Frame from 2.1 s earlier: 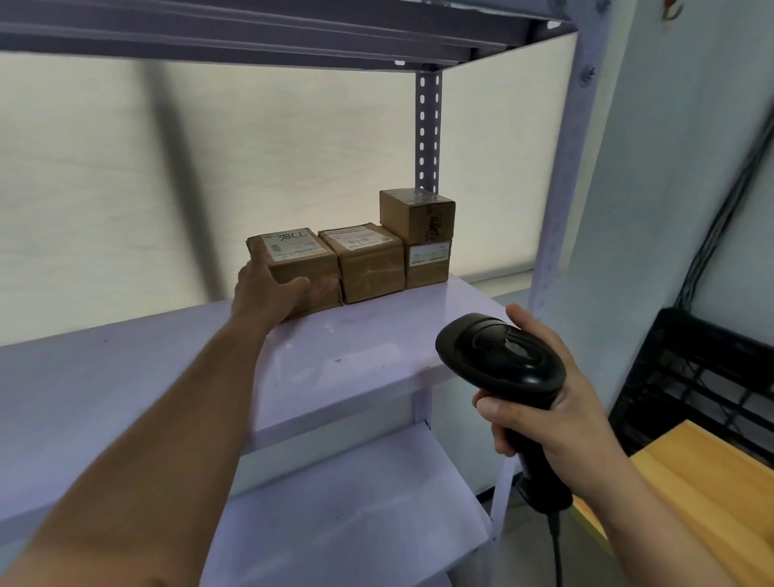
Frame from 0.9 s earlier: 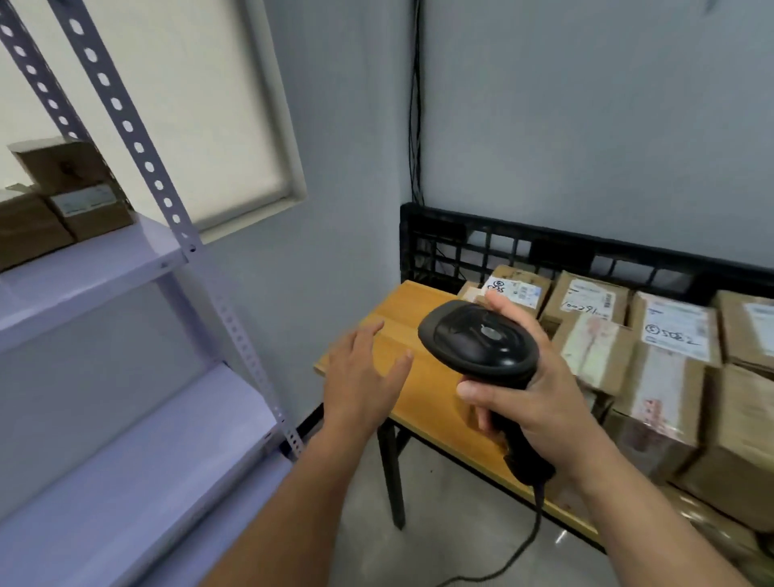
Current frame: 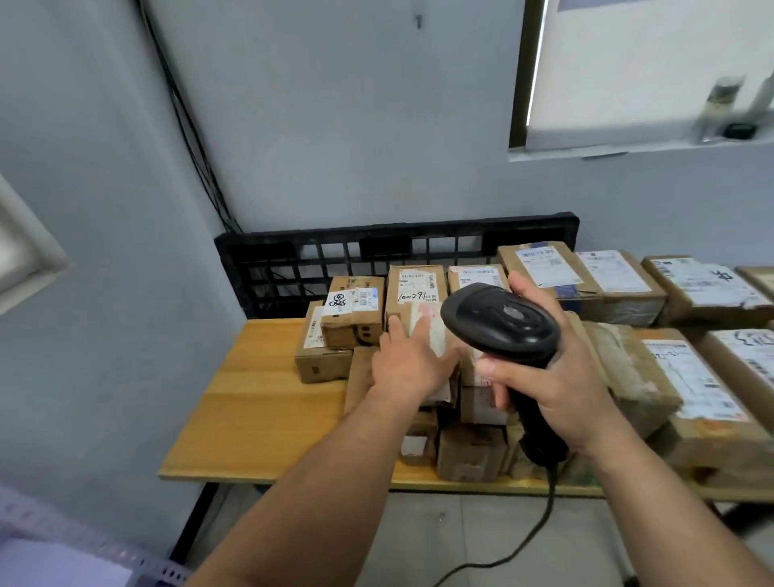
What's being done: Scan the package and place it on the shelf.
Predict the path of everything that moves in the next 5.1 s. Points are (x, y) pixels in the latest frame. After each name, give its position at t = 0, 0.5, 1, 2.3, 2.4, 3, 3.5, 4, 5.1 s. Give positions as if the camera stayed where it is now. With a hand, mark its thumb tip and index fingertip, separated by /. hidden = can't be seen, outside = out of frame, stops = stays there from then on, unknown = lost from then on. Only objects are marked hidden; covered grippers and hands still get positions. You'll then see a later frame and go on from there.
black handheld barcode scanner: (508, 339) (468, 352) (437, 349) (455, 374) (456, 376) (335, 407) outside hidden hidden
small taped cardboard box with large white label: (433, 345) (372, 357) (310, 323) (310, 339) (306, 345) (141, 417) hidden hidden hidden
left hand: (464, 342)/(425, 311) (409, 359)/(375, 320) (343, 356)/(305, 293) (318, 367)/(259, 306) (313, 376)/(249, 314) (175, 438)/(63, 386) unknown
right hand: (477, 367)/(505, 272) (438, 383)/(467, 289) (409, 385)/(434, 283) (424, 430)/(431, 305) (428, 434)/(428, 304) (320, 477)/(304, 327) outside unknown

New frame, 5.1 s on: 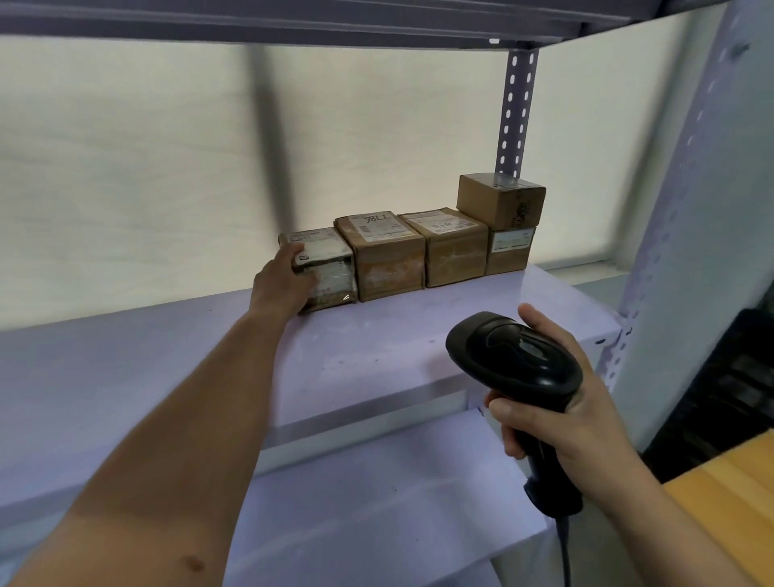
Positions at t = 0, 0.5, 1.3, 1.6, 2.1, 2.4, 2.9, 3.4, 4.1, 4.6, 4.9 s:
black handheld barcode scanner: (520, 375) (658, 429) hidden hidden hidden hidden hidden hidden hidden hidden hidden
left hand: (310, 275)/(300, 245) (374, 277)/(319, 227) outside outside outside outside outside outside outside outside outside
right hand: (492, 415)/(520, 312) (621, 472)/(656, 353) unknown

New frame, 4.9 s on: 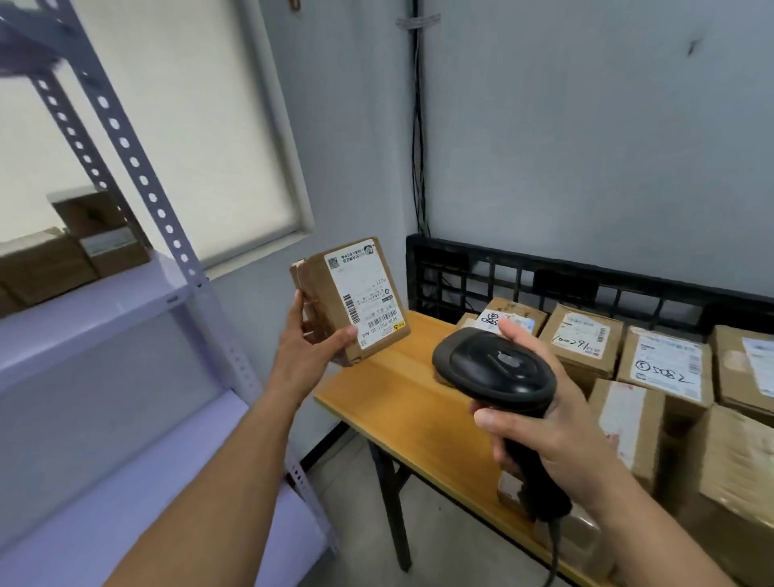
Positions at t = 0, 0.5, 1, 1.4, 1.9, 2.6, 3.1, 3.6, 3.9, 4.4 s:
black handheld barcode scanner: (502, 386) (291, 311) (157, 285) (100, 275) (85, 271) (105, 281) (181, 302) (378, 381) (471, 388) (624, 401)
brown cardboard box with yellow-cornered label: (351, 300) (153, 246) outside outside outside (1, 219) stops
left hand: (356, 328)/(302, 286) (160, 276)/(99, 243) outside outside outside outside (37, 261)/outside (331, 379)/(307, 349) (410, 390)/(387, 356) (542, 409)/(531, 378)
right hand: (465, 423)/(497, 318) (274, 352)/(288, 258) (152, 318)/(138, 241) (90, 304)/(88, 231) (82, 303)/(70, 229) (97, 313)/(89, 238) (168, 340)/(167, 255) (348, 420)/(375, 321) (441, 423)/(472, 327) (577, 422)/(640, 337)

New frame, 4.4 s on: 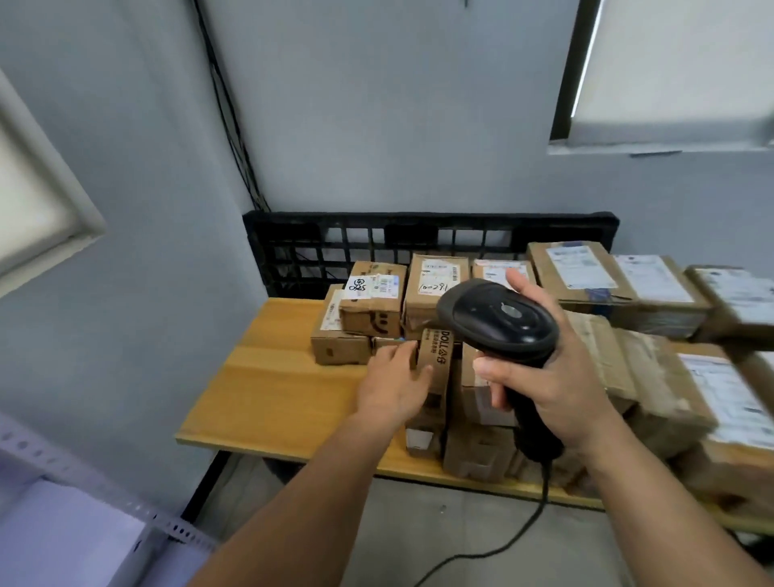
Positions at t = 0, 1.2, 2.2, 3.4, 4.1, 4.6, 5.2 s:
black handheld barcode scanner: (504, 335) (402, 336) (483, 356) outside hidden hidden hidden
flat cardboard box with black lettering: (431, 387) (312, 312) (319, 266) outside hidden hidden hidden
left hand: (430, 360)/(413, 333) (306, 354)/(248, 310) (317, 326)/(258, 264) outside unknown
right hand: (472, 370)/(503, 271) (376, 375)/(396, 279) (463, 406)/(462, 295) outside unknown

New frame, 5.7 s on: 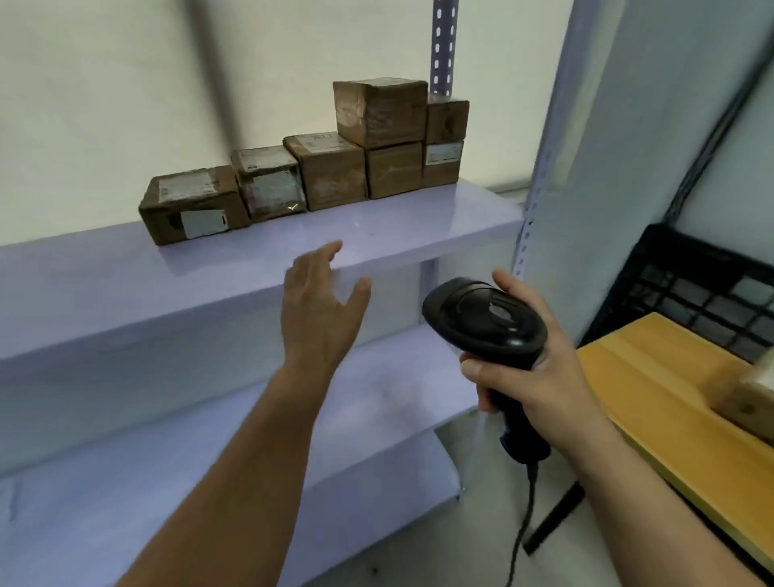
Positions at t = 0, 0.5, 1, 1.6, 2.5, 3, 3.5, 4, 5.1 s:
black handheld barcode scanner: (492, 335) outside outside hidden outside outside outside outside outside
cardboard box marked 1572 with red and white tape: hidden outside outside outside outside outside outside (751, 370) (543, 230)
left hand: (363, 280)/(339, 244) (656, 424)/(613, 377) outside outside outside outside outside (756, 354)/(750, 324) (515, 229)/(494, 196)
right hand: (465, 372)/(492, 272) outside outside unknown

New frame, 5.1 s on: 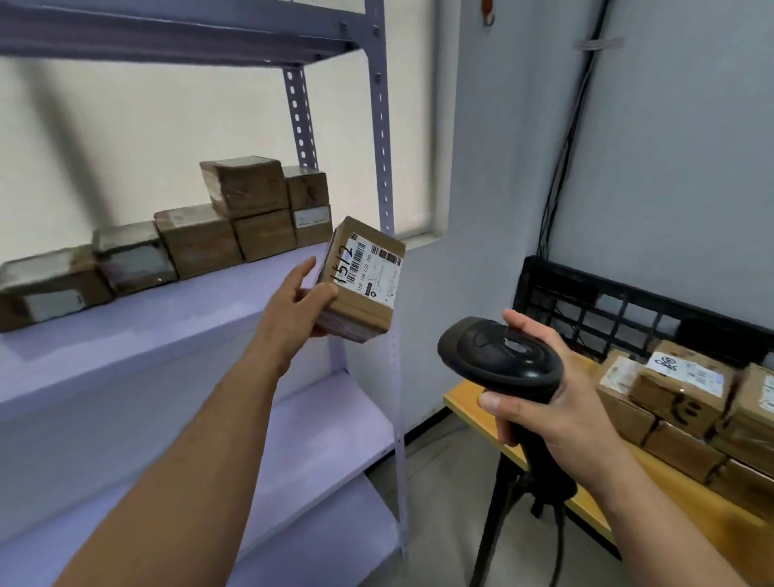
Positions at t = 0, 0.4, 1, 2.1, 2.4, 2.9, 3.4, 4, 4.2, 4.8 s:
black handheld barcode scanner: (508, 373) (371, 312) (309, 271) (402, 319) (492, 370) (726, 451) outside outside outside outside
cardboard box marked 1572 with red and white tape: (359, 280) (182, 207) (176, 188) (185, 196) (185, 196) hidden hidden hidden hidden hidden
small cardboard box with smiley print and handwritten label: (682, 386) (682, 386) (682, 386) (682, 386) (682, 386) (682, 386) (682, 386) (682, 386) (679, 383) (676, 362)
left hand: (329, 282)/(315, 255) (150, 209)/(157, 213) (141, 155)/(145, 187) (276, 273)/(224, 247) (399, 346)/(362, 314) (578, 412)/(540, 369) (655, 386)/(622, 352) (658, 358)/(635, 359) (664, 366)/(640, 365) (661, 349)/(657, 334)
right hand: (482, 409)/(499, 315) (348, 345)/(360, 267) (294, 297)/(301, 231) (378, 352)/(392, 278) (468, 404)/(481, 322) (680, 481)/(705, 384) (749, 432)/outside outside (773, 416)/outside (773, 428)/outside

